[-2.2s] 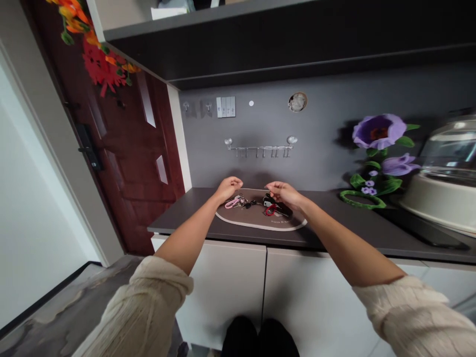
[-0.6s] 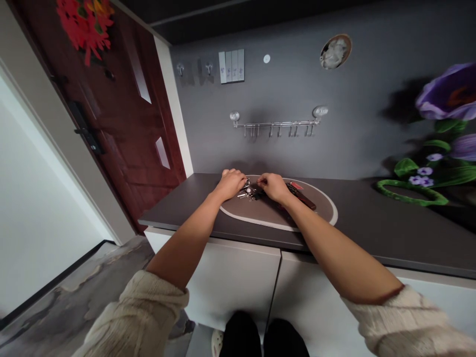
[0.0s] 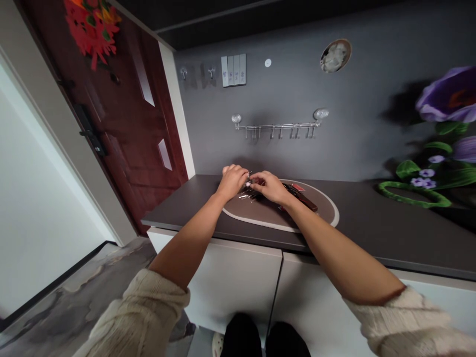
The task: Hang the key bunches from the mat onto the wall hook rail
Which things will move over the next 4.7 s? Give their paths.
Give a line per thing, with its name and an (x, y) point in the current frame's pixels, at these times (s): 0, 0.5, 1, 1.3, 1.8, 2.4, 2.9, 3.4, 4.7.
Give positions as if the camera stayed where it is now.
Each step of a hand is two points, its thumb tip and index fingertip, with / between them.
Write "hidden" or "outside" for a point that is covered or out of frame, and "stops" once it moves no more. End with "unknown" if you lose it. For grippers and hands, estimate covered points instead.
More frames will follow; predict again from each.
pink loop keychain: (247, 183) (250, 180) (253, 186) (252, 184) (247, 156) (244, 150) (245, 153) stops
key bunch with brown fob: hidden hidden hidden hidden (243, 190) (243, 190) (243, 190) hidden (254, 182)
left hand: (248, 174)/(249, 175) (245, 174)/(248, 176) (253, 179)/(257, 180) (244, 173)/(245, 176) (235, 170)/(237, 174) (235, 168)/(237, 173) (237, 170)/(239, 172) (246, 182)/(247, 180) (252, 180)/(253, 180)
right hand: (252, 186)/(249, 180) (256, 177)/(256, 178) (262, 170)/(262, 173) (264, 168)/(263, 170) (256, 141)/(254, 142) (252, 138)/(249, 137) (255, 142)/(251, 141) (257, 167)/(256, 167) (260, 187)/(256, 185)

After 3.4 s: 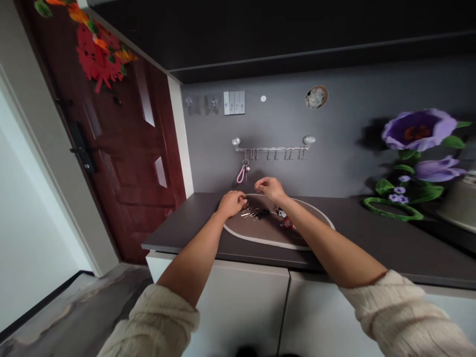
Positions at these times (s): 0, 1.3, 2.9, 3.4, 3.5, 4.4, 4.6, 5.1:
key bunch with brown fob: hidden (254, 201) hidden (248, 169) (249, 167) (248, 173) stops
left hand: (246, 201)/(247, 198) (252, 198)/(253, 198) (240, 189)/(242, 192) (238, 189)/(238, 194) (237, 189)/(238, 194) (240, 192)/(242, 195) (244, 194)/(246, 196) (252, 205)/(254, 205)
right hand: (256, 186)/(255, 186) (259, 205)/(255, 203) unknown

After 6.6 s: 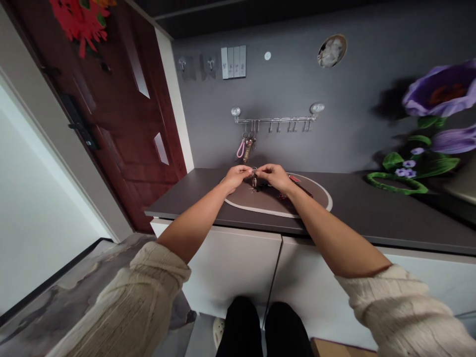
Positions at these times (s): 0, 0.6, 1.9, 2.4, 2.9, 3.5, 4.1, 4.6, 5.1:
silver key bunch: (254, 179) (256, 175) (256, 139) (256, 141) stops
left hand: (254, 170)/(253, 170) (256, 171)/(256, 171) (248, 172)/(251, 175) (248, 172)/(251, 175) (250, 174)/(252, 175) (254, 178)/(255, 179) (262, 184)/(262, 185) (261, 185)/(261, 187) (259, 176)/(260, 179)
right hand: (255, 173)/(256, 173) (259, 170)/(260, 172) (258, 130)/(256, 132) unknown

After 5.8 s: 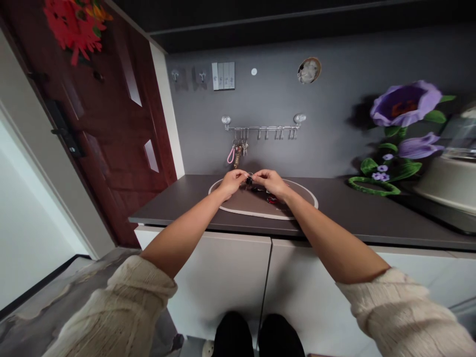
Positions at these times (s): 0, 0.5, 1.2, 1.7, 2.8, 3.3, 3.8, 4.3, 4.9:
key bunch with black head: (249, 181) (253, 181) (252, 143) (249, 143) stops
left hand: (248, 174)/(249, 176) (248, 175)/(249, 178) (244, 178)/(246, 182) (243, 178)/(244, 182) (246, 181)/(249, 182) (256, 184)/(256, 185) (256, 186)/(255, 189) (253, 182)/(255, 185) (255, 176)/(256, 178)
right hand: (252, 177)/(252, 179) (255, 174)/(256, 177) (255, 138)/(252, 140) (254, 138)/(251, 141) (262, 157)/(258, 158) (267, 182)/(263, 182) (266, 184)/(262, 184) (265, 184)/(261, 183) (259, 181)/(256, 180)

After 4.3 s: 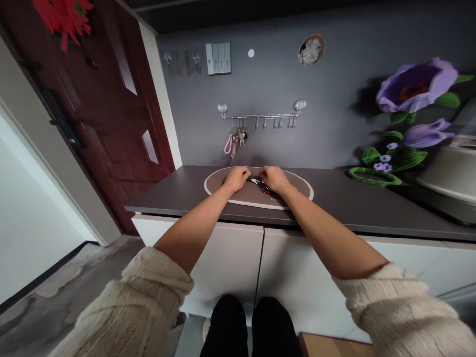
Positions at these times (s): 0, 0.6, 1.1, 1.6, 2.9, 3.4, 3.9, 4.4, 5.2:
small black key on ring: (254, 179) (253, 174) (252, 171) (255, 171) hidden (258, 132) stops
left hand: (250, 173)/(252, 176) (252, 166)/(252, 168) (252, 166)/(252, 167) (253, 167)/(255, 169) (251, 172)/(253, 174) (250, 171)/(253, 174) (251, 172)/(253, 174) (254, 175)/(256, 175) (264, 183)/(265, 184)

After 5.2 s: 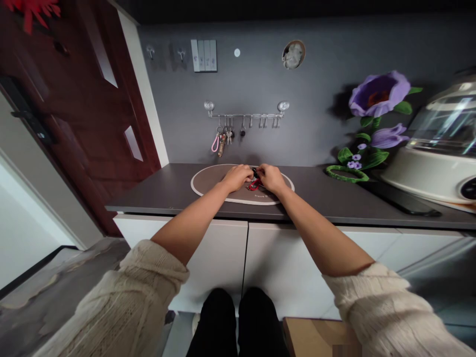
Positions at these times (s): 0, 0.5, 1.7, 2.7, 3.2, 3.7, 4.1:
silver key on ring: hidden (251, 174) (249, 168) (252, 168) (258, 152) (256, 130) (253, 134)
left hand: (250, 180)/(251, 181) (246, 173)/(248, 176) (249, 162)/(245, 165) (251, 162)/(249, 164) (246, 166)/(247, 168) stops
right hand: (259, 172)/(255, 172) (259, 172)/(256, 173) (256, 170)/(254, 174) (255, 163)/(254, 166) (261, 146)/(261, 149) (258, 125)/(256, 125) (254, 129)/(253, 129)

